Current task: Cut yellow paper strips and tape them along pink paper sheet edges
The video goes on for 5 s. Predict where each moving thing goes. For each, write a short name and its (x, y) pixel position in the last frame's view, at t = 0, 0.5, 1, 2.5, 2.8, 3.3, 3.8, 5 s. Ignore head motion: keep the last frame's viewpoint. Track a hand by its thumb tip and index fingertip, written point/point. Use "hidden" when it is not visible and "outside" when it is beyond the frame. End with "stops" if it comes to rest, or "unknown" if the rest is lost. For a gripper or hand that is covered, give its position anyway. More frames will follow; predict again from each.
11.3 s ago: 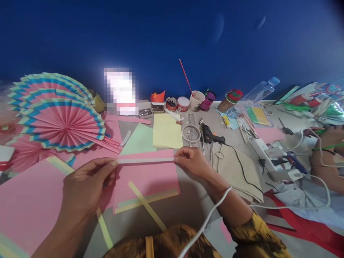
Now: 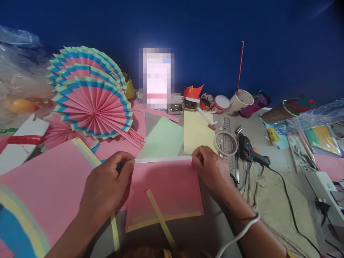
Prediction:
left hand: (130, 160)/(132, 164) (130, 161)/(133, 165) (132, 161)/(133, 165) (134, 157)/(135, 165) (137, 161)/(136, 167) (136, 163)/(136, 168) (137, 166)/(136, 170) (136, 166)/(132, 173)
right hand: (198, 158)/(196, 161) (203, 152)/(201, 152) (157, 194)/(154, 192) (188, 180)/(179, 184) (192, 169)/(185, 165) (196, 168)/(188, 165) stops

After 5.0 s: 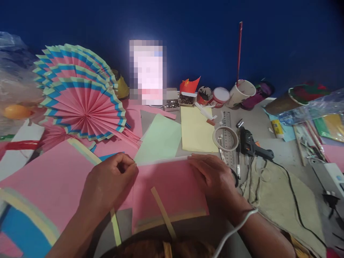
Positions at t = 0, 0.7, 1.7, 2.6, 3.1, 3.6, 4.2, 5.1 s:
white tape strip: (163, 161) (163, 161) (163, 161) (163, 161) (163, 161) (163, 161) (163, 161) (165, 150)
pink sheet with one yellow edge: (168, 192) (168, 192) (168, 192) (168, 192) (168, 192) (168, 192) (167, 198) (170, 167)
pink sheet with two yellow edges: (48, 188) hidden outside outside outside (35, 197) (44, 189) outside
yellow paper strip: (163, 212) (163, 212) (163, 212) (163, 212) (163, 212) (163, 212) (163, 212) (156, 210)
blue paper sheet: (23, 233) hidden (26, 185) (121, 230) outside stops
right hand: (195, 164)/(187, 163) (192, 163)/(193, 172) (192, 161)/(192, 168) (134, 170)/(126, 161) (125, 184)/(117, 180) (132, 171)/(127, 167) (186, 176)/(191, 173) (217, 152)/(214, 151)

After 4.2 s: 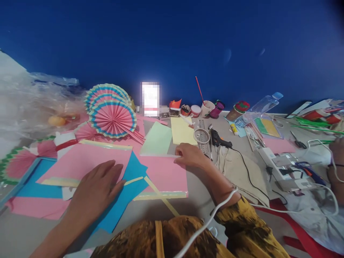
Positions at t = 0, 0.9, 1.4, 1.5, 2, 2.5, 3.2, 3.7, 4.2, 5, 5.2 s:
white tape strip: (160, 156) (162, 141) (163, 132) (162, 134) (159, 139) (155, 137) hidden hidden hidden hidden hidden
pink sheet with one yellow edge: (164, 176) (168, 140) (160, 151) (159, 152) (156, 158) (153, 157) (148, 164) (147, 165) stops
yellow paper strip: (161, 196) (159, 180) (158, 169) (158, 171) (156, 178) (160, 178) (161, 176) (159, 176) stops
left hand: (122, 179)/(123, 168) (158, 137)/(151, 127) (145, 131)/(141, 136) unknown
right hand: (176, 161)/(180, 159) (191, 136)/(191, 138) (194, 131)/(190, 136) (184, 136)/(182, 135) (181, 143)/(183, 148) (181, 133)/(180, 132) (146, 142)/(149, 147) (148, 143)/(152, 150) stops

